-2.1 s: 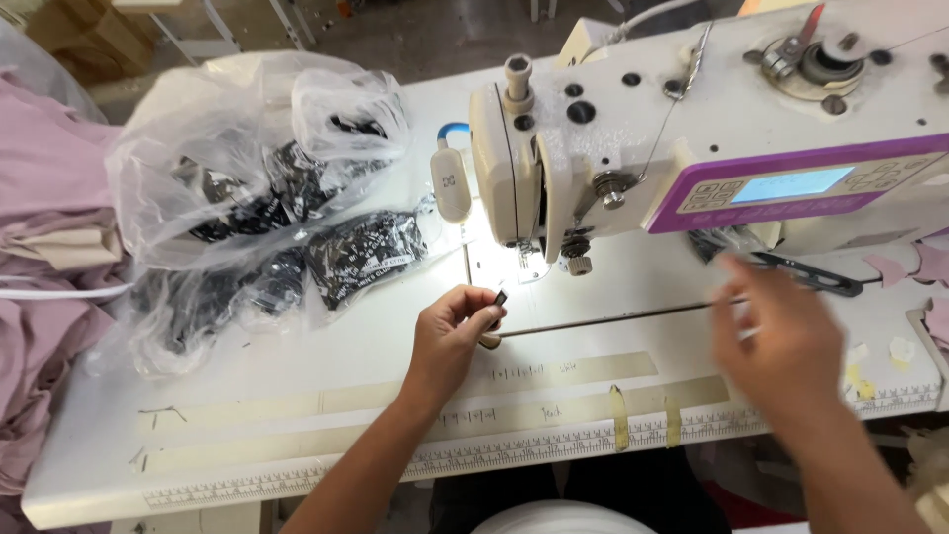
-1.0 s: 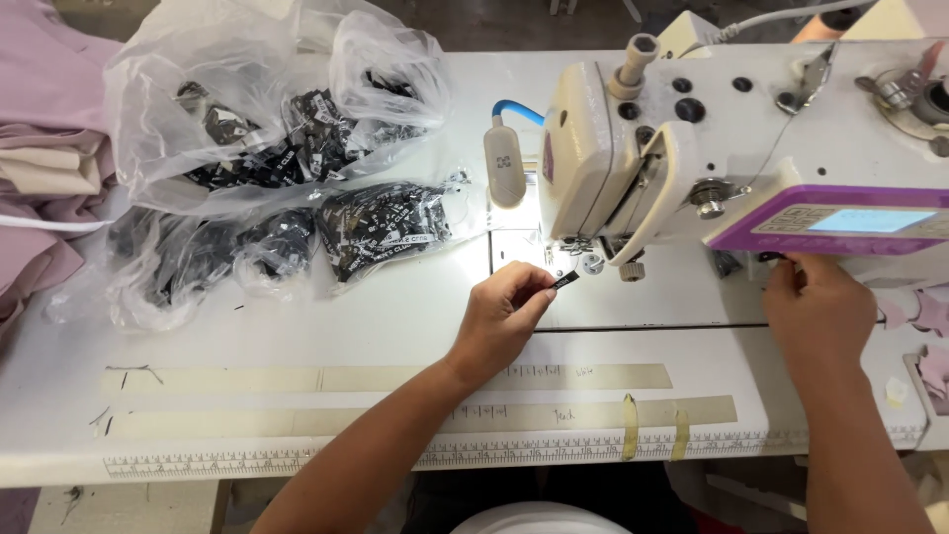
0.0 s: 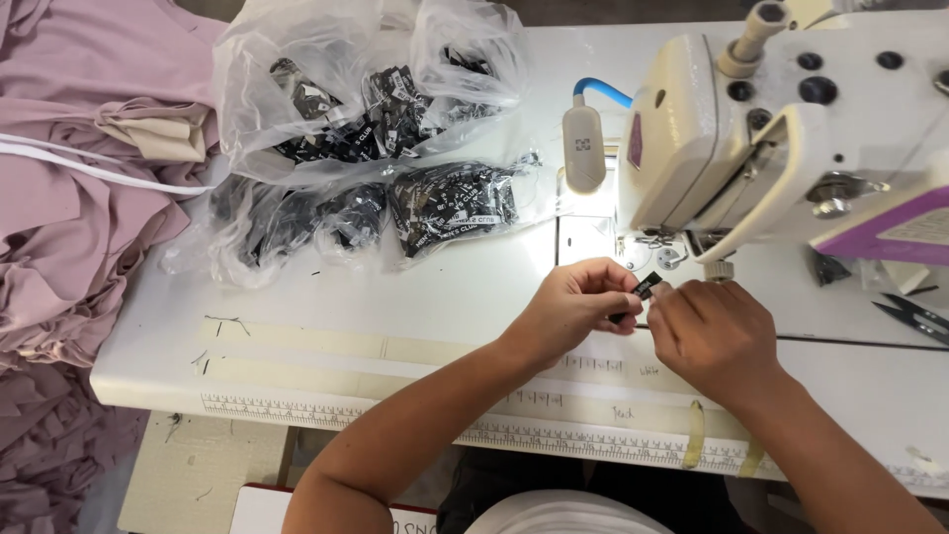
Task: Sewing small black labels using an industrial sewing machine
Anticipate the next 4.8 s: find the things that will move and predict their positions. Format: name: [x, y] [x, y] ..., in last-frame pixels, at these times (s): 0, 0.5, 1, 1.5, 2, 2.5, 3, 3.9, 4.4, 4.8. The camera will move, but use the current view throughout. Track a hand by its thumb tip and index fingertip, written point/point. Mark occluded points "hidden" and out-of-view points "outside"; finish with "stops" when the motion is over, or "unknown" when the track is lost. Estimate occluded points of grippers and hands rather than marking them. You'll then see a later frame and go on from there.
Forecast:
long black MEN'S CLUB label: [638, 292] [631, 277] [636, 273] [627, 268] [630, 283] [630, 278] [626, 270] [618, 269] [666, 312] [632, 283]
small black size tag: hidden hidden hidden [640, 281] [640, 281] [641, 281] [620, 304] [795, 313] [670, 319] [635, 298]
left hand: [639, 300]/[633, 296] [620, 281]/[624, 270] [627, 281]/[633, 274] [620, 271]/[628, 270] [628, 276]/[624, 276] [624, 273]/[625, 272] [622, 267]/[620, 266] [608, 274]/[612, 276] [660, 319]/[663, 316] [627, 293]/[627, 290]
right hand: [665, 294]/[663, 297] [643, 291]/[645, 289] [655, 276]/[656, 275] [652, 277]/[656, 277] [651, 278]/[649, 277] [654, 275]/[654, 279] [637, 297]/[632, 299] [817, 324]/[818, 314] [678, 328]/[672, 337] [795, 304]/[896, 252]

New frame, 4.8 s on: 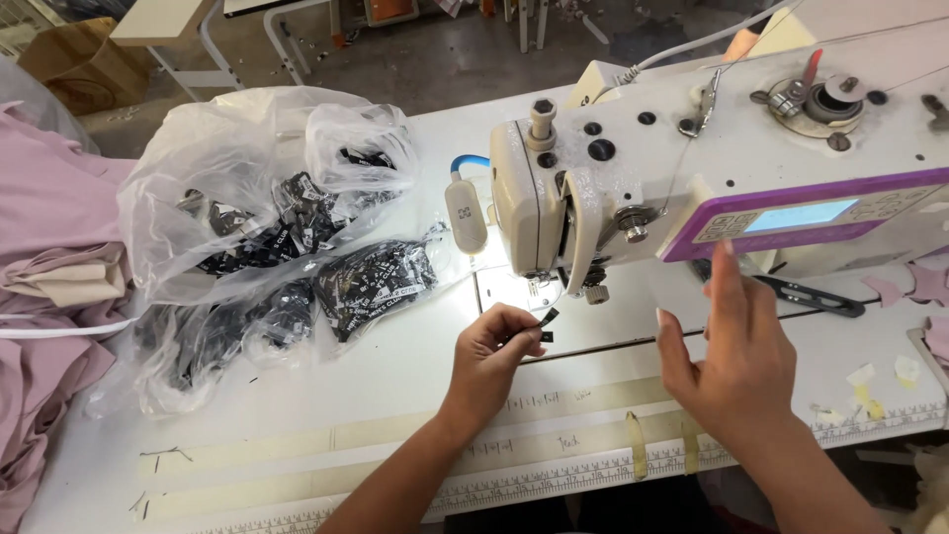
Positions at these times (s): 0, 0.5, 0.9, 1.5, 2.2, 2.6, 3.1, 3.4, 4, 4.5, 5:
long black MEN'S CLUB label: [540, 323] [536, 320] [532, 316] [532, 319] [531, 318] [529, 317] [528, 316] [525, 315] stops
small black size tag: [546, 337] [540, 335] [537, 332] [538, 333] [537, 332] [535, 331] [534, 328] [531, 326] [532, 320] stops
left hand: [538, 334]/[536, 331] [531, 332]/[531, 330] [528, 329]/[527, 326] [528, 329]/[527, 327] [527, 328]/[527, 325] [525, 326]/[525, 325] [524, 325]/[524, 324] [522, 322]/[521, 324] [518, 313]/[518, 309] stops
right hand: [665, 313]/[714, 255] [632, 316]/[706, 246] [629, 320]/[706, 245] [624, 316]/[706, 243] [623, 314]/[707, 241] [631, 324]/[709, 241] [628, 320]/[703, 239] [616, 359]/[634, 300] [542, 322]/[541, 325] [544, 320]/[541, 320] [546, 320]/[544, 327]

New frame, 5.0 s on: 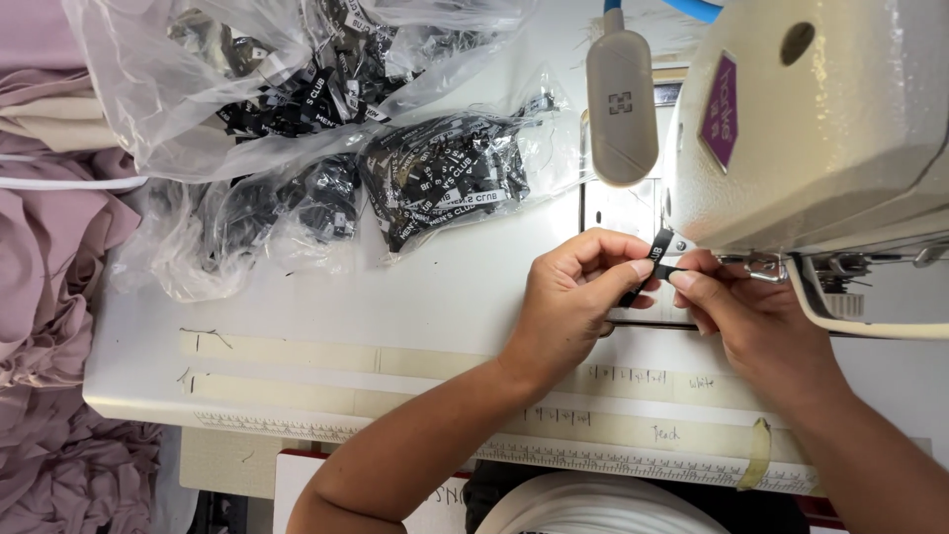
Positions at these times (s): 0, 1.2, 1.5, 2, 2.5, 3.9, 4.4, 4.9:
left hand: [650, 266]/[650, 261] [652, 267]/[647, 264] [656, 269]/[650, 265] [657, 271]/[654, 275] [654, 267]/[651, 276] [651, 280]/[646, 264] [630, 280]/[651, 259] [621, 257]/[639, 240]
right hand: [683, 274]/[677, 283] [681, 277]/[673, 279] [674, 277]/[669, 284] [679, 279]/[678, 286] [687, 272]/[681, 277] [701, 305]/[677, 279] [710, 296]/[670, 259] [711, 307]/[685, 284]

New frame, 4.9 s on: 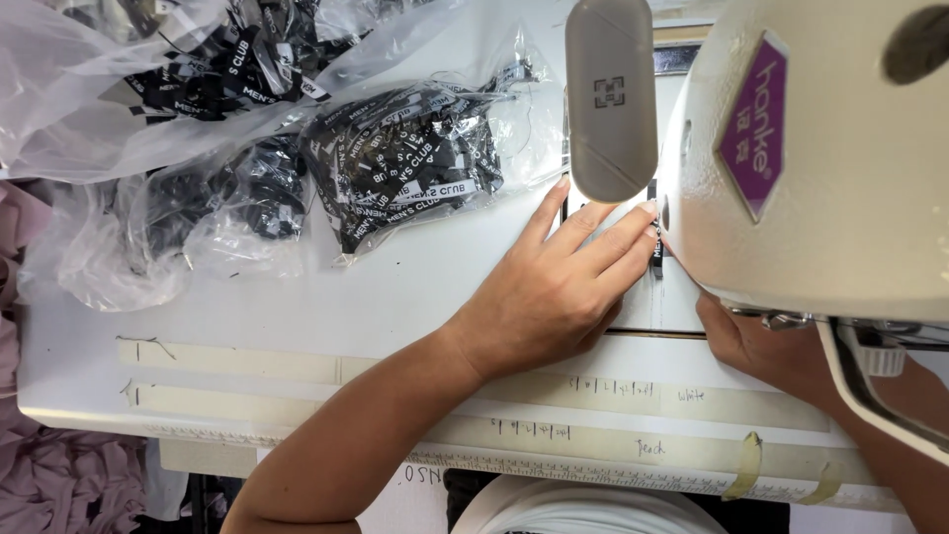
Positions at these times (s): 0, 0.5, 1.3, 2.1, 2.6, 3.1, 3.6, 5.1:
long black MEN'S CLUB label: [655, 234] [653, 237] [644, 254] [645, 252] [645, 252] [645, 253] [644, 252] [655, 238]
left hand: [619, 262]/[641, 241] [623, 265]/[644, 243] [631, 267]/[649, 249] [626, 272]/[650, 250] [623, 271]/[648, 250] [623, 270]/[649, 251] [628, 268]/[652, 247] [629, 269]/[658, 228]
right hand: [709, 289]/[682, 265] [744, 348]/[719, 326] [779, 371]/[759, 354] [804, 372]/[788, 361] [820, 384]/[805, 377] [833, 392]/[821, 389] [840, 396]/[829, 398] [757, 271]/[760, 324]

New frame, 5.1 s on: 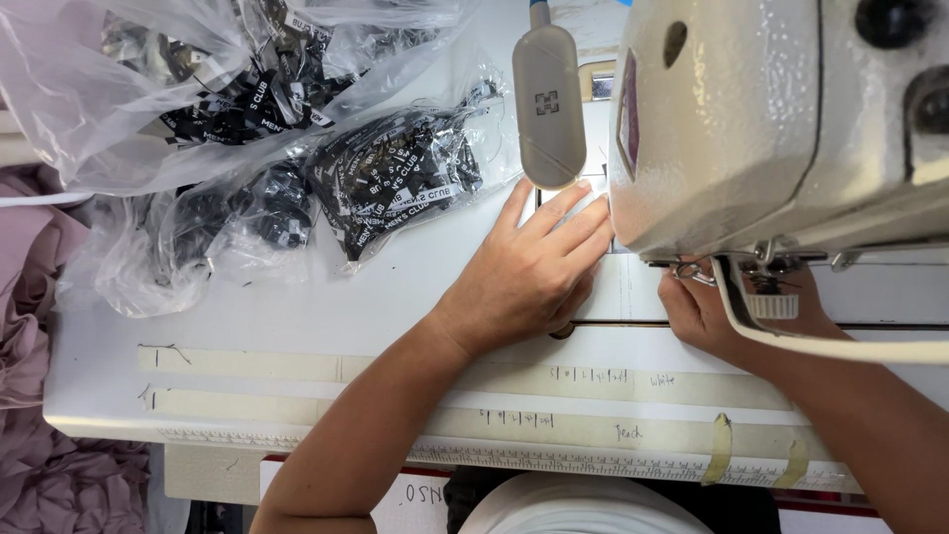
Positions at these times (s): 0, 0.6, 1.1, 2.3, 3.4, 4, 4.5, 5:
long black MEN'S CLUB label: [611, 237] [604, 238] [599, 249] [575, 256] [575, 266] stops
small black size tag: hidden [619, 232] hidden [570, 270] [573, 281] [576, 279] [568, 279] [573, 287]
left hand: [588, 263]/[609, 225] [586, 253]/[566, 256] [565, 255]/[562, 251] [541, 256]/[542, 270] [542, 265]/[537, 285] [540, 262]/[542, 274] [545, 267]/[542, 281] [542, 271]/[546, 279]
right hand: [703, 263]/[710, 310] [640, 292]/[620, 268] [646, 317]/[623, 287] [596, 273]/[584, 276] [605, 269]/[594, 287] [595, 280]/[598, 298] [589, 283]/[593, 301] [608, 273]/[601, 290]

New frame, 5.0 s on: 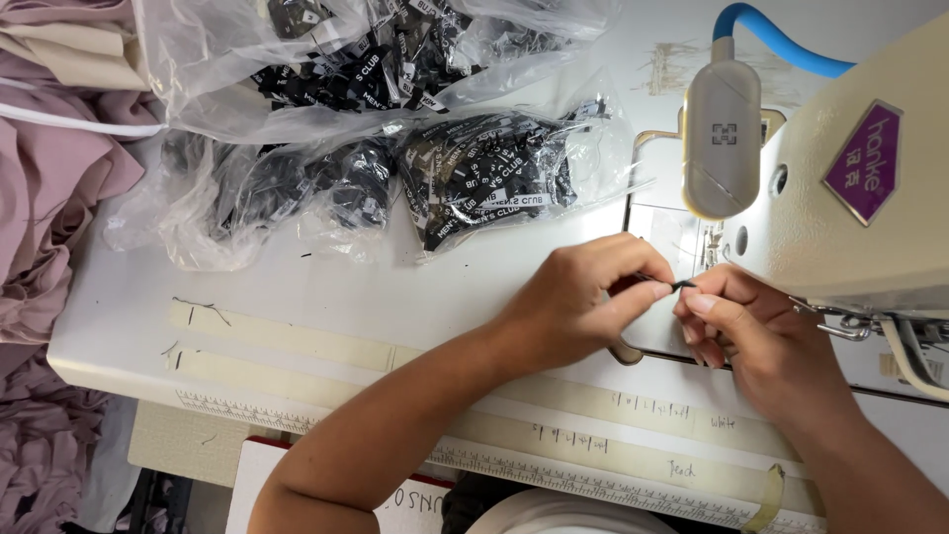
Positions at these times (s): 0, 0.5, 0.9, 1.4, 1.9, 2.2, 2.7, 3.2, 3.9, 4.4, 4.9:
long black MEN'S CLUB label: [675, 286] [663, 298] [660, 294] [659, 319] [659, 313] [660, 283] [664, 287] [669, 297] [643, 296] [631, 295] [646, 327]
small black size tag: [672, 309] [677, 319] [675, 318] [671, 331] [671, 323] [660, 302] [663, 307] [664, 313] [651, 309] [641, 308] [660, 341]
left hand: [655, 288]/[660, 296] [654, 298]/[653, 310] [660, 304]/[661, 297] [660, 292]/[685, 288] [656, 294]/[668, 278] [650, 280]/[661, 250] [662, 287]/[660, 298] [653, 302]/[666, 288] [635, 290]/[649, 290] [628, 293]/[638, 288] [648, 321]/[660, 309]
right hand: [698, 302]/[686, 317] [690, 305]/[692, 320] [691, 300]/[689, 320] [688, 326]/[678, 325] [684, 323]/[676, 320] [680, 312]/[671, 301] [680, 310]/[679, 327] [681, 301]/[680, 318] unknown

